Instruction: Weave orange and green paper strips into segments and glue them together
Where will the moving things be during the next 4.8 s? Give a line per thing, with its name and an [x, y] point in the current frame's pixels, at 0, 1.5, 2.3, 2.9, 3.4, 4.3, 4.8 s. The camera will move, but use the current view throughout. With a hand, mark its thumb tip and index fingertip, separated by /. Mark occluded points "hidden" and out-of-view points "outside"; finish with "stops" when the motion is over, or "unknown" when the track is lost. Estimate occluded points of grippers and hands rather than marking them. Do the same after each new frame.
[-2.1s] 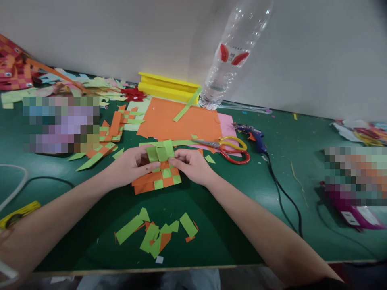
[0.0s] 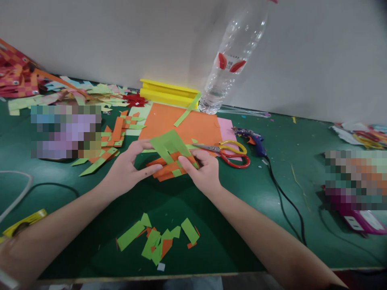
orange and green woven paper piece: [170, 159] [160, 162] [156, 158] [153, 157] [153, 156] [150, 155] [148, 153]
left hand: [160, 165]/[159, 150] [162, 165]/[162, 159] [163, 164]/[163, 160] [161, 164]/[162, 158] [161, 163]/[163, 158] [160, 161]/[163, 160] [161, 160]/[164, 156]
right hand: [180, 158]/[181, 165] [172, 163]/[172, 161] [167, 168]/[166, 165] [168, 167]/[170, 174] [167, 169]/[164, 169] [162, 175]/[158, 166] [160, 181]/[155, 163]

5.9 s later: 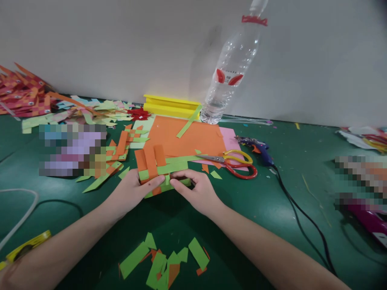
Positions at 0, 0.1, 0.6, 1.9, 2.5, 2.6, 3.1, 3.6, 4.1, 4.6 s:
orange and green woven paper piece: [158, 172] [158, 172] [161, 172] [162, 172] [165, 175] [166, 176] [167, 175] [172, 169] [173, 171] [172, 168]
left hand: [166, 176]/[167, 166] [166, 177]/[168, 167] [169, 184]/[172, 174] [167, 180]/[167, 181] [170, 185]/[169, 182] [170, 185]/[168, 183] [171, 185]/[170, 179] [163, 176]/[156, 190] [158, 177]/[152, 193] [162, 173]/[152, 189]
right hand: [172, 182]/[169, 179] [170, 182]/[168, 179] [169, 184]/[167, 181] [171, 184]/[168, 178] [169, 187]/[172, 186] [170, 187]/[173, 187] [170, 186]/[175, 183] [177, 181]/[175, 171] [180, 185]/[179, 177] [176, 180]/[175, 170]

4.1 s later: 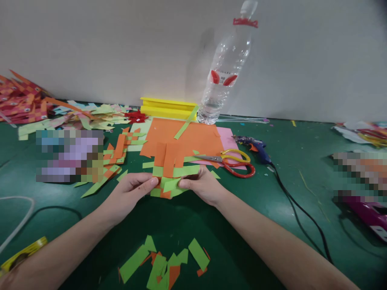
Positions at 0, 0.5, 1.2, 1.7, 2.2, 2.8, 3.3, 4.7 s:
left hand: [156, 179]/[151, 195] [160, 175]/[151, 192] [156, 169]/[162, 173] [158, 173]/[159, 180] [160, 178]/[157, 181] [158, 176]/[150, 174] [152, 177]/[153, 180] [159, 175]/[152, 170]
right hand: [178, 187]/[177, 179] [173, 182]/[173, 172] [175, 176]/[175, 170] [173, 177]/[175, 168] [173, 180]/[172, 169] [172, 181]/[172, 170] [172, 178]/[173, 167] [173, 177]/[173, 169]

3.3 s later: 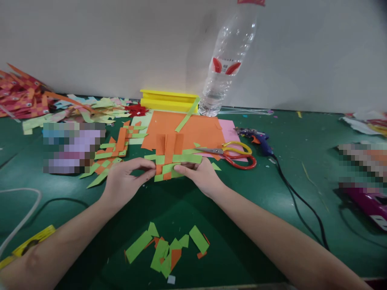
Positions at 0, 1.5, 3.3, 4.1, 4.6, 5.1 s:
orange and green woven paper piece: [171, 160] [172, 159] [167, 167] stops
left hand: [153, 169]/[154, 171] [160, 166]/[153, 162] [162, 174]/[159, 177] [167, 177]/[164, 173] [169, 177]/[166, 169] unknown
right hand: [172, 169]/[174, 159] [174, 168]/[174, 161] [169, 178]/[168, 175] [169, 180]/[167, 170] stops

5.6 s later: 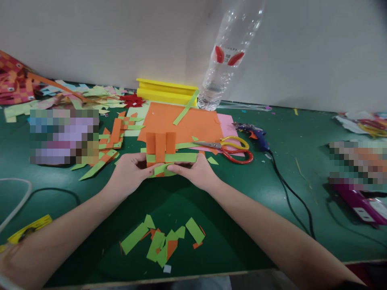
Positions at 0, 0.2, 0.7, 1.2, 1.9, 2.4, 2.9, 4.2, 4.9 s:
orange and green woven paper piece: [165, 157] [165, 158] [166, 160] [167, 160] [168, 154] [167, 153] [168, 154] [156, 147] [163, 147]
left hand: [166, 168]/[164, 160] [165, 166]/[162, 166] [166, 167]/[164, 167] [168, 168]/[167, 165] [165, 163]/[151, 175] [163, 162]/[149, 173] [164, 162]/[149, 173] [149, 153]/[150, 152] [150, 157]/[133, 124]
right hand: [167, 172]/[166, 164] [167, 172]/[168, 164] [168, 171]/[168, 166] [169, 172]/[169, 170] [170, 166]/[170, 158] [170, 164]/[172, 159] [171, 164]/[171, 154] [184, 160]/[183, 168] [171, 162]/[174, 165]

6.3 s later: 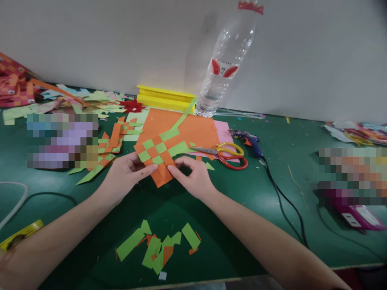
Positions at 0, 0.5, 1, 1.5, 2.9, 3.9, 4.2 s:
orange and green woven paper piece: [161, 154] [161, 154] [164, 158] [163, 163] [162, 161] [150, 151] [138, 143]
left hand: [160, 166]/[158, 159] [157, 162]/[159, 159] [158, 167]/[155, 172] [160, 172]/[158, 175] [161, 171]/[157, 175] [155, 164]/[155, 157] [148, 157]/[144, 152]
right hand: [170, 167]/[175, 170] [166, 176]/[161, 174] [168, 173]/[165, 175] [167, 173]/[165, 174] [167, 173]/[164, 176] [171, 175]/[170, 177] [167, 185]/[168, 175]

